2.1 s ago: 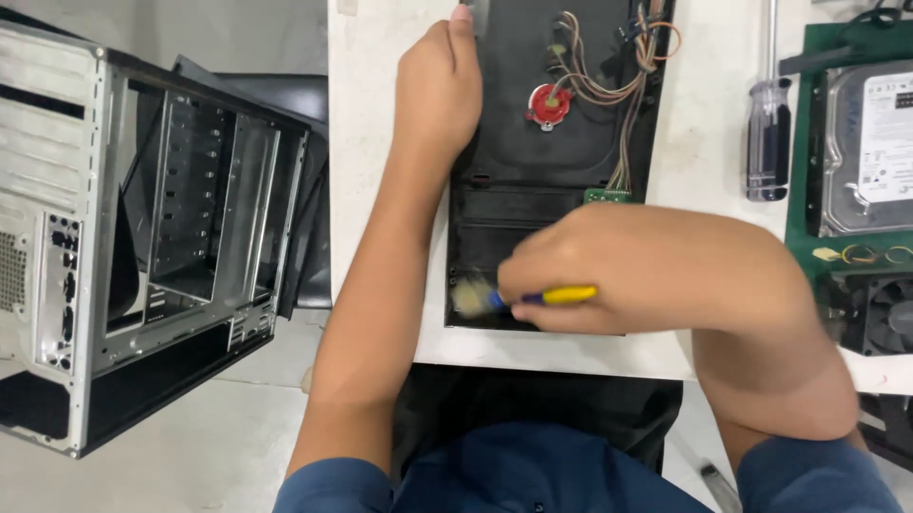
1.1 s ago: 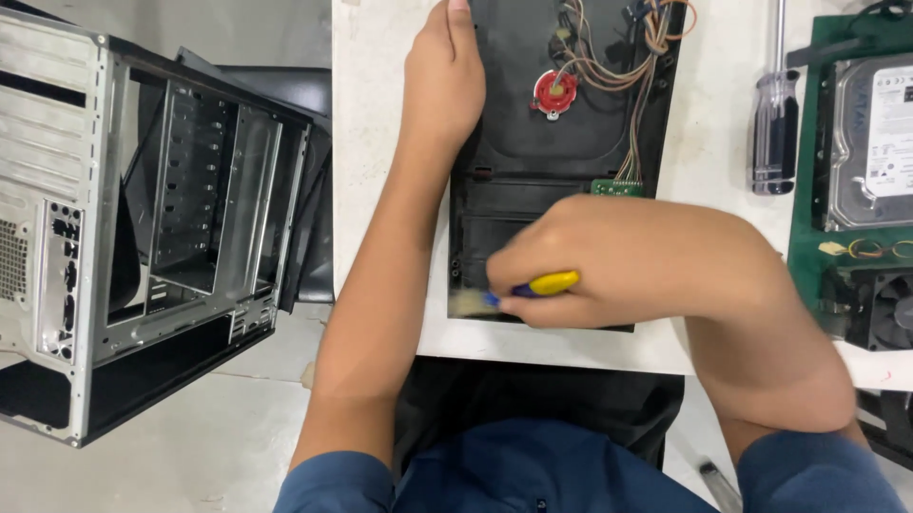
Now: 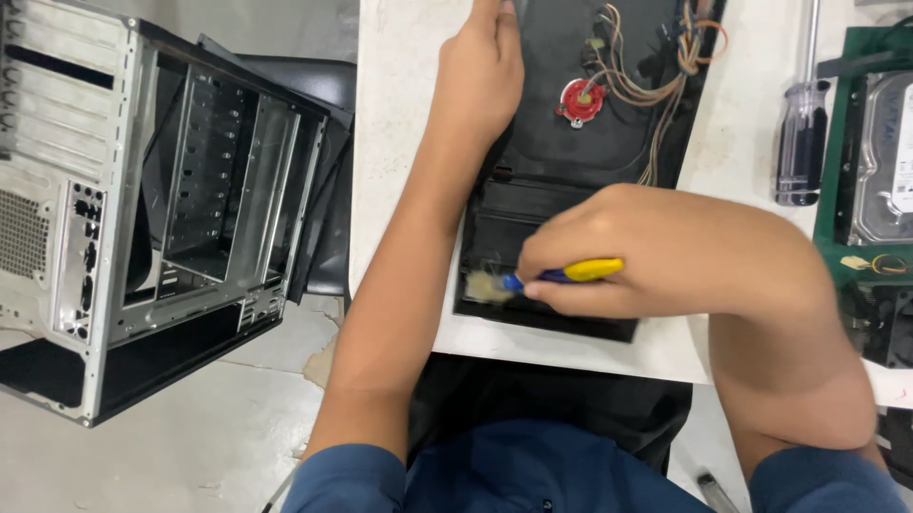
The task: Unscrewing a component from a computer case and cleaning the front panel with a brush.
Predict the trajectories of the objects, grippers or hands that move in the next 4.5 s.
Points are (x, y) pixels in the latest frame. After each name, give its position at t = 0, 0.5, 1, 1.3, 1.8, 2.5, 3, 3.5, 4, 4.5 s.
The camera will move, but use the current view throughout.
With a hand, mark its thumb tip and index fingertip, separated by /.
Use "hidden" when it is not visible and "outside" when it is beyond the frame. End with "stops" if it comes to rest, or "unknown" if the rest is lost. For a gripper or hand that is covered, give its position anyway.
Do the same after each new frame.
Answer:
blue and yellow handled brush: (545, 276) (571, 282) (606, 274) (619, 287) (544, 255) (534, 213) (550, 213) (560, 203) (563, 185) (560, 229)
black drive bay cover: (504, 238) (522, 241) (534, 244) (542, 244) (501, 234) (517, 246) (534, 248) (554, 251) (550, 244) hidden
left hand: (502, 14)/(517, 14) (497, 10)/(508, 27) (502, 16)/(512, 32) (496, 19)/(506, 43) (497, 13)/(505, 36) (499, 12)/outside (483, 15)/outside (478, 18)/(490, 39) stops
right hand: (529, 293)/(552, 297) (559, 298)/(609, 289) (622, 294)/(657, 286) (626, 268)/(671, 297) (532, 267)/(549, 271) (516, 225)/(514, 214) (528, 214)/(527, 231) (520, 219)/(560, 221) (530, 202)/(572, 208) (534, 230)/(582, 236)

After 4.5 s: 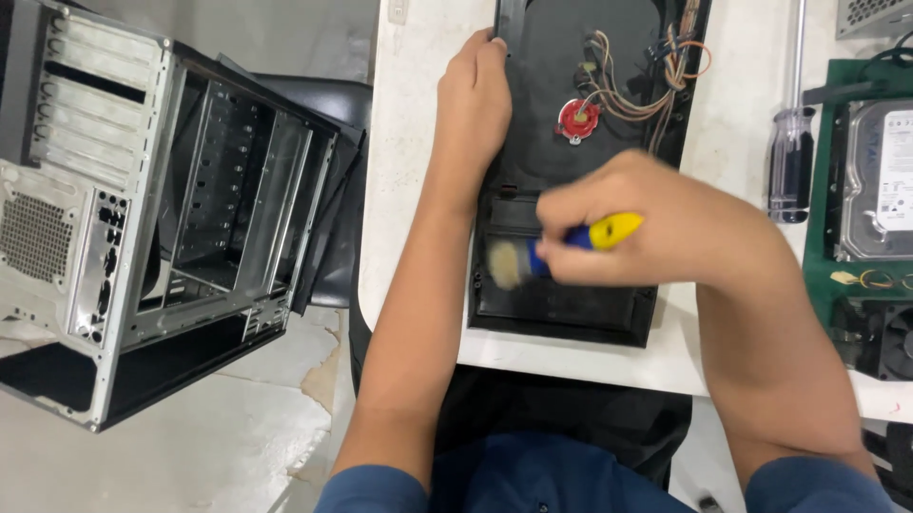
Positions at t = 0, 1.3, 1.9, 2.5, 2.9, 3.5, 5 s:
blue and yellow handled brush: (568, 242) (649, 223) (565, 235) (578, 210) (653, 214) (639, 224) (620, 235)
black drive bay cover: hidden (561, 262) (542, 262) (554, 258) (558, 260) (566, 258) (552, 263)
left hand: (491, 49)/(498, 74) (494, 48)/(498, 34) (490, 46)/(512, 58) (489, 50)/(514, 60) (487, 52)/(509, 52) (481, 51)/(491, 79) (482, 54)/(486, 82)
right hand: (543, 243)/(588, 248) (626, 236)/(645, 238) (545, 254)/(557, 251) (567, 229)/(569, 227) (616, 231)/(610, 215) (606, 240)/(608, 231) (593, 240)/(636, 253)

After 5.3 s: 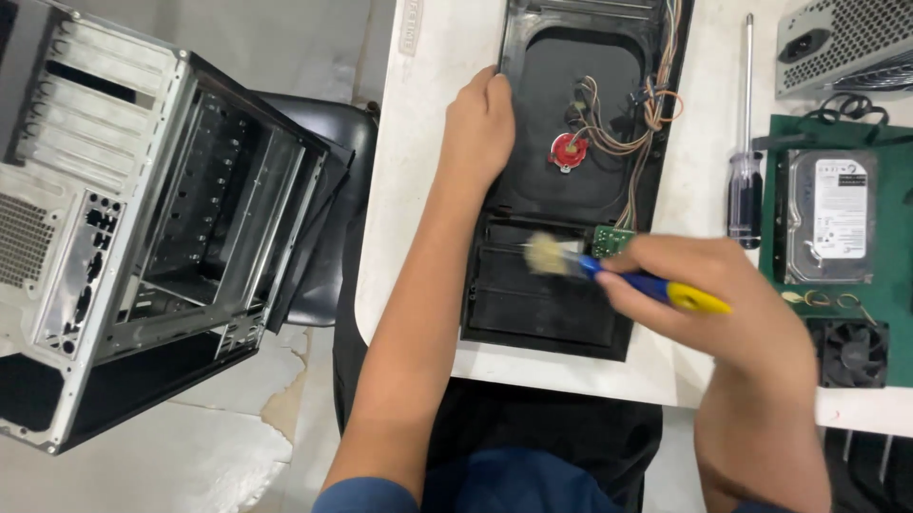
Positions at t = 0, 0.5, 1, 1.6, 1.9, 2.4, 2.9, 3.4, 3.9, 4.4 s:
blue and yellow handled brush: (628, 278) (589, 311) (577, 311) (570, 356) (555, 358) (558, 356) (567, 356) (567, 364) (514, 345) (664, 385)
black drive bay cover: (542, 278) (524, 277) (540, 276) (535, 281) (537, 283) (537, 278) (537, 278) (538, 281) (542, 277) (538, 271)
left hand: (492, 82)/(505, 88) (495, 74)/(509, 106) (483, 77)/(494, 111) (495, 78)/(509, 105) (494, 78)/(510, 88) (494, 74)/(510, 104) stops
right hand: (613, 292)/(623, 293) (576, 313)/(611, 325) (568, 315)/(597, 324) (555, 367)/(588, 375) (546, 358)/(579, 372) (543, 363)/(575, 374) (553, 362)/(585, 375) (541, 363)/(568, 377) (496, 349)/(531, 359) (622, 388)/(631, 392)

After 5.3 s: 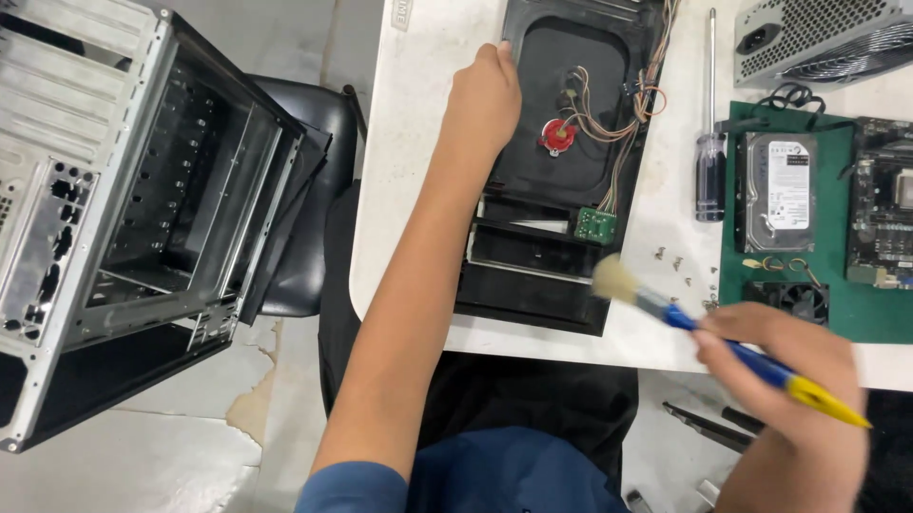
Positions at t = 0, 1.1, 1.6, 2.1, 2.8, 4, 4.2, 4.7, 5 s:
blue and yellow handled brush: (720, 341) (619, 260) (734, 236) (816, 283) (585, 344) (687, 258) (630, 265) (574, 300) (721, 225)
right hand: (696, 344)/(700, 336) (578, 270)/(557, 261) (721, 239)/(709, 229) (858, 335)/(820, 281) (570, 353)/(591, 361) (659, 272)/(653, 268) (616, 276)/(627, 272) (557, 306)/(567, 311) (726, 252)/(721, 215)

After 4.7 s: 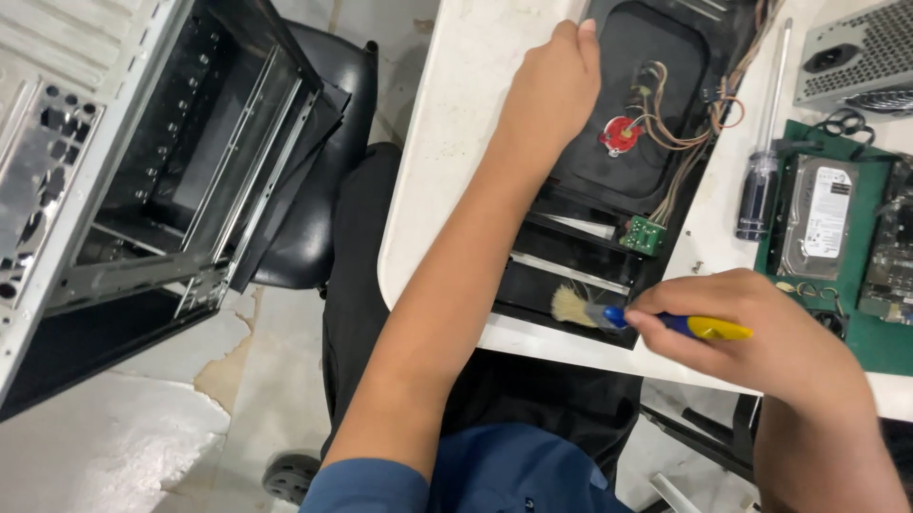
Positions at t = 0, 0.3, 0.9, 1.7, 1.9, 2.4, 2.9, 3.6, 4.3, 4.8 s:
blue and yellow handled brush: (651, 321) (820, 261) outside outside outside outside outside outside outside outside
black computer case front panel with wires: (621, 162) (623, 161) (638, 147) (633, 143) (630, 143) (631, 141) (639, 146) (640, 144) (632, 143) (637, 132)
black drive bay cover: (575, 254) (590, 255) (643, 271) (620, 263) (618, 261) (618, 268) (629, 278) (642, 275) (631, 263) (632, 253)
left hand: (587, 27)/(582, 53) (588, 25)/(583, 66) (595, 18)/(587, 73) (586, 22)/(590, 51) (585, 16)/(589, 69) (585, 21)/(574, 33) (586, 22)/(589, 72) (588, 19)/(589, 72) (583, 23)/(588, 67) (576, 19)/(583, 54)
right hand: (633, 325)/(638, 331) (823, 290)/(819, 249) outside outside outside outside outside outside outside/(785, 8) outside

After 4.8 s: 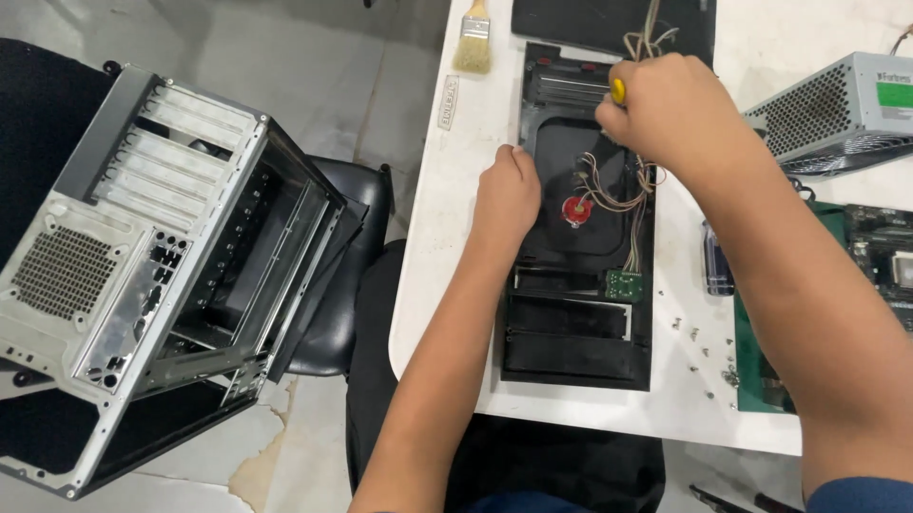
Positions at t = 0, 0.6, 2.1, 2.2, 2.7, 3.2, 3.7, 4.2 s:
blue and yellow handled brush: (618, 100) (830, 235) (784, 163) (781, 136) (729, 114) (678, 135) (678, 129) (661, 130)
black computer case front panel with wires: (582, 221) (580, 206) (571, 237) (573, 232) (585, 227) (574, 230) (569, 233) (567, 230)
black drive bay cover: (568, 318) (563, 317) (585, 343) stops
left hand: (516, 150)/(530, 170) (511, 140)/(528, 160) (647, 196)/(624, 160) (645, 190)/(618, 152) (640, 165)/(616, 138) (611, 189)/(592, 158) (614, 189)/(586, 159) (608, 168)/(580, 152)
right hand: (616, 104)/(639, 104) (884, 200)/(829, 232) (770, 164)/(767, 162) (764, 140)/(771, 123) (717, 111)/(724, 101) (675, 132)/(679, 136) (660, 137)/(660, 147) (658, 137)/(663, 156)

